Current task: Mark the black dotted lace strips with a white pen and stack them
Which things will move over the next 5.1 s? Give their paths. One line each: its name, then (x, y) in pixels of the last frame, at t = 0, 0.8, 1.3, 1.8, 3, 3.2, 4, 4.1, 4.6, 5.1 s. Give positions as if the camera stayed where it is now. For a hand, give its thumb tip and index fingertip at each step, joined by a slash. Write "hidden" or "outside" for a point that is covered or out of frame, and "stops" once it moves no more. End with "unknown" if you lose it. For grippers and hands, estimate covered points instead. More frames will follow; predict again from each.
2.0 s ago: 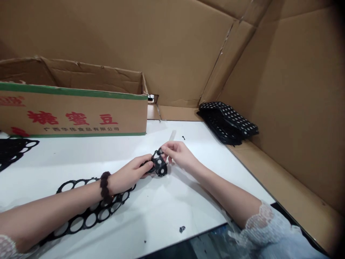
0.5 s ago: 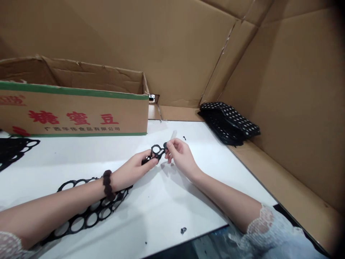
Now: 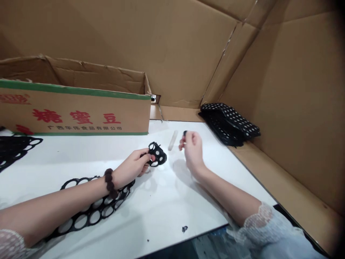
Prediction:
black strip with open round holes: (102, 204) (103, 204) (102, 204) (102, 203) (102, 204) (102, 203) (88, 185) (74, 185) outside outside
left hand: (154, 155)/(152, 160) (153, 155)/(153, 156) (156, 157)/(151, 163) (156, 156)/(152, 161) (156, 157)/(152, 161) (157, 159)/(152, 163) (127, 117)/(127, 122) (117, 116)/(118, 115) outside unknown
right hand: (185, 134)/(183, 140) (155, 157)/(160, 156) (164, 145)/(167, 149) (169, 143)/(171, 146) (166, 145)/(166, 151) (194, 112)/(191, 119) (110, 110)/(123, 118) (96, 111)/(112, 117) outside/(28, 37) outside

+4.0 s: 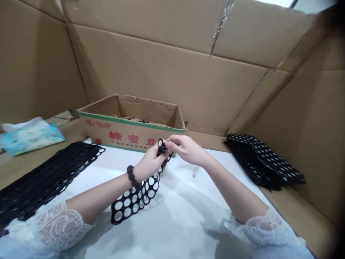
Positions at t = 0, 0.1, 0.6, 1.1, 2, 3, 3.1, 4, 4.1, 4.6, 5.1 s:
black strip with open round holes: (141, 194) (136, 192) (97, 160) (3, 212) hidden hidden hidden hidden hidden hidden hidden
black strip with white dots: (267, 154) (267, 154) (267, 154) (267, 154) (264, 151) (247, 134) (228, 140) (196, 206) (194, 205) stops
white pen: (196, 170) (196, 170) (196, 170) (196, 170) (196, 170) (196, 170) (196, 170) (195, 172) (194, 171) (183, 174) (184, 178)
left hand: (171, 150)/(170, 152) (167, 150)/(165, 147) (86, 174)/(87, 168) outside (183, 159)/(178, 160) (185, 169)/(182, 150) (187, 171)/(180, 143) (170, 192)/(168, 190) (171, 186)/(166, 189) (168, 180)/(162, 187) (164, 179)/(157, 185)
right hand: (164, 146)/(167, 149) (158, 147)/(162, 148) (130, 92)/(134, 106) (59, 134)/(66, 125) (283, 163)/(297, 169) (270, 133)/(266, 120) (266, 140)/(261, 123) (202, 171)/(195, 168) (199, 169)/(195, 168) (180, 170)/(181, 173) (181, 176)/(183, 176)

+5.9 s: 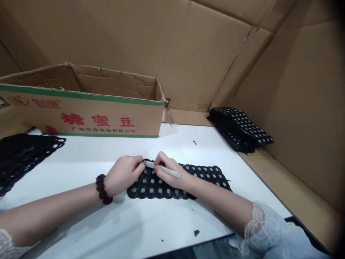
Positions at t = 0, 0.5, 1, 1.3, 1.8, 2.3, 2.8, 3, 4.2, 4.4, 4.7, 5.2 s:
black strip with white dots: (177, 182) (177, 180) (176, 179) (177, 180) (177, 180) (177, 179) (181, 175) (180, 175) (183, 174) (181, 173) (180, 175) (183, 175)
white pen: (163, 169) (158, 170) (164, 165) (163, 168) (164, 166) (159, 174) (165, 159) (165, 167) (160, 172) (161, 170) stops
left hand: (143, 163)/(137, 171) (142, 163)/(134, 170) (142, 159)/(135, 168) (141, 164)/(136, 172) (140, 161)/(138, 169) (143, 163)/(139, 169) (147, 156)/(142, 165) (145, 155)/(140, 163) (146, 167)/(143, 173) (145, 163)/(142, 168) (144, 165)/(135, 172) (141, 173)/(132, 180)
right hand: (158, 168)/(158, 168) (155, 167)/(152, 164) (159, 165)/(160, 161) (158, 167)/(159, 163) (159, 165)/(160, 162) (156, 169)/(154, 169) (162, 157)/(162, 153) (160, 164)/(162, 161) (157, 172)/(157, 170) (158, 168)/(161, 166) (161, 169)/(165, 164) (158, 170)/(162, 166)

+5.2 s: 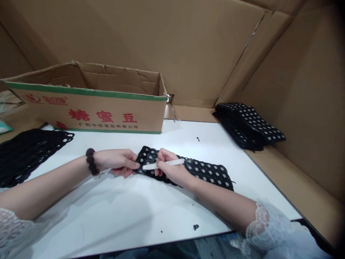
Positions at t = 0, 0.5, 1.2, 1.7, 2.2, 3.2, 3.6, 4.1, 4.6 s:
white pen: (163, 164) (160, 169) (160, 169) (157, 173) (157, 172) (167, 160) (167, 161) (166, 161) (164, 164)
left hand: (142, 167)/(133, 174) (144, 167)/(134, 174) (140, 167)/(130, 173) (142, 168)/(132, 174) (141, 168)/(129, 172) (137, 166)/(129, 171) (141, 162)/(139, 166) (144, 153)/(139, 158) (141, 157)/(140, 160)
right hand: (159, 165)/(162, 161) (156, 167)/(159, 166) (156, 167)/(160, 167) (154, 170)/(155, 171) (153, 169)/(155, 169) (162, 160)/(166, 158) (161, 160)/(164, 159) (160, 161)/(164, 159) (159, 163)/(163, 162)

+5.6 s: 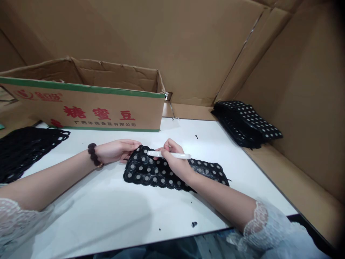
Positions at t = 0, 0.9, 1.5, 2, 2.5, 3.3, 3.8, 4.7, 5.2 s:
black strip with white dots: (175, 171) (175, 173) (174, 174) (174, 174) (173, 174) (175, 165) stops
white pen: (169, 155) (170, 152) (170, 153) (171, 153) (170, 154) (166, 151) (165, 156) (161, 160) (165, 156)
left hand: (141, 147)/(141, 152) (147, 151)/(147, 153) (145, 150)/(143, 156) (147, 153)/(144, 159) (146, 152)/(143, 158) (146, 147)/(141, 152) (147, 153)/(139, 157) stops
right hand: (164, 151)/(169, 152) (166, 146)/(165, 145) (166, 148)/(164, 148) (167, 148)/(165, 147) (165, 147)/(163, 148) (162, 146)/(161, 144) (157, 153)/(160, 154) (156, 156)/(157, 157) (157, 156)/(161, 155)

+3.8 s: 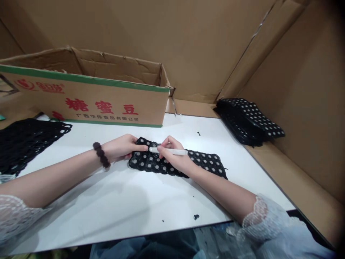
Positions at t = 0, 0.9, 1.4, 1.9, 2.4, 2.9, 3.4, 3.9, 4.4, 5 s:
black strip with white dots: (177, 160) (180, 160) (177, 160) (179, 160) (179, 160) (180, 161) (180, 160) (181, 160) (176, 167) (175, 170)
white pen: (168, 151) (164, 155) (168, 152) (166, 154) (161, 155) (170, 153) (167, 159) (163, 162) (178, 147) (177, 152)
left hand: (150, 148)/(142, 152) (149, 150)/(144, 154) (148, 150)/(141, 154) (147, 151)/(142, 155) (147, 153)/(144, 157) (147, 163)/(147, 163) (147, 162)/(142, 166) (147, 161)/(142, 168) (150, 151)/(147, 151) (146, 151)/(154, 145)
right hand: (160, 148)/(163, 149) (159, 151)/(160, 152) (160, 151)/(164, 151) (159, 152)/(161, 153) (156, 153)/(158, 154) (162, 154)/(166, 152) (157, 158)/(161, 157) (156, 160)/(158, 160) (171, 147)/(172, 147) (167, 149)/(168, 146)

